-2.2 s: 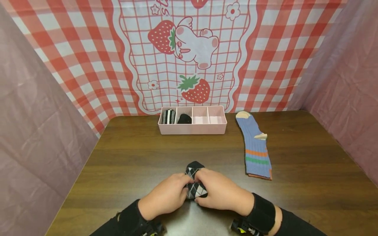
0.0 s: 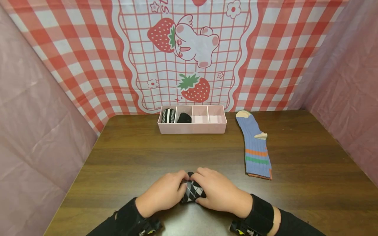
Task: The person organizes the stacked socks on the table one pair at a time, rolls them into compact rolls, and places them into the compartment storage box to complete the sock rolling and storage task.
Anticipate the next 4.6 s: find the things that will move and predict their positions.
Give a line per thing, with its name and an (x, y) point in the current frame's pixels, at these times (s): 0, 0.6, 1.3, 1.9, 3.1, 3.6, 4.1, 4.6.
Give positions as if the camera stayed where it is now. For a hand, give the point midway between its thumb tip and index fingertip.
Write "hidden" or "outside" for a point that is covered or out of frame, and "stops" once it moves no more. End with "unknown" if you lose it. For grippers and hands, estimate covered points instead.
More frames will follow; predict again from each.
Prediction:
black and grey argyle sock pair: (193, 189) (193, 189) (194, 187) (195, 184) (195, 186) (198, 185) stops
left hand: (192, 181) (193, 184) (195, 185) (195, 179) (193, 186) (195, 187) (195, 187) (197, 189)
right hand: (196, 190) (195, 190) (195, 184) (195, 181) (204, 185) (202, 182) stops

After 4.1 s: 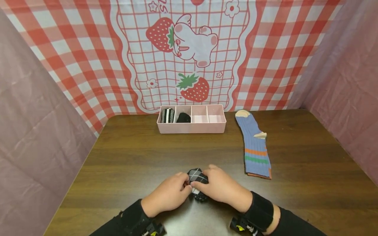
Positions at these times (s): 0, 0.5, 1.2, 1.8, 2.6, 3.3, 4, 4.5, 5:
left hand: (194, 187) (196, 189) (196, 189) (197, 190) (190, 178) (163, 109) stops

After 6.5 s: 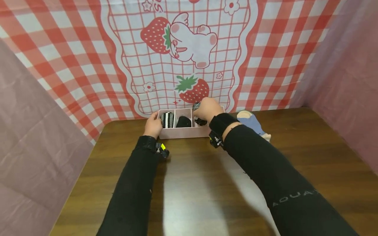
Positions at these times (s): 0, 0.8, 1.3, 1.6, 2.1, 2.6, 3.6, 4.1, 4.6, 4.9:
blue sock pair with orange and green stripes: (253, 125) (253, 125) (253, 125) (253, 125) (261, 144) (260, 144) (260, 160) (261, 173) (256, 183) (247, 185)
left hand: (163, 115) (163, 114) (169, 104) (220, 122) (266, 171) (266, 173) (260, 193) (259, 210) (254, 221) (248, 225)
right hand: (201, 114) (200, 119) (217, 115) (243, 120) (253, 125) (252, 124) (253, 138) (251, 147) (246, 154) (236, 158)

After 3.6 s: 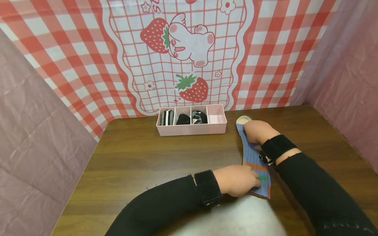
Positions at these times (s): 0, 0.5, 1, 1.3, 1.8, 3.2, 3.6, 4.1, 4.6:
blue sock pair with orange and green stripes: (252, 155) (252, 167) (246, 176) (237, 178) (219, 179) (193, 174) (195, 177) stops
left hand: (257, 189) (255, 205) (249, 215) (243, 219) (229, 221) (209, 215) (206, 217) (206, 214) (207, 214)
right hand: (251, 136) (249, 145) (243, 151) (233, 155) (215, 155) (201, 180) (211, 194) (214, 211) (215, 211)

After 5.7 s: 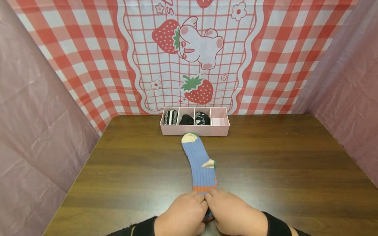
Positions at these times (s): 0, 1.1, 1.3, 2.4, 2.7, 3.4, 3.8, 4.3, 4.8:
left hand: (207, 213) (201, 204) (201, 205) (201, 199) (201, 195) (203, 201) (205, 201) (203, 197) (199, 195)
right hand: (213, 208) (207, 203) (209, 203) (208, 201) (206, 200) (207, 196) (208, 194) (208, 197) (207, 201)

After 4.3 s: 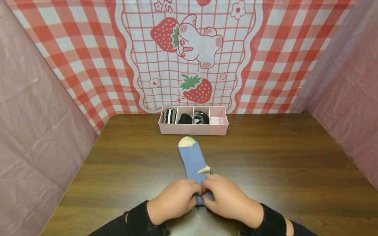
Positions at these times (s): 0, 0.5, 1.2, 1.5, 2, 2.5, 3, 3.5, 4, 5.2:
blue sock pair with orange and green stripes: (196, 171) (195, 173) (196, 174) (196, 174) (196, 174) (196, 176) (196, 177) (198, 178) (198, 179) (201, 183)

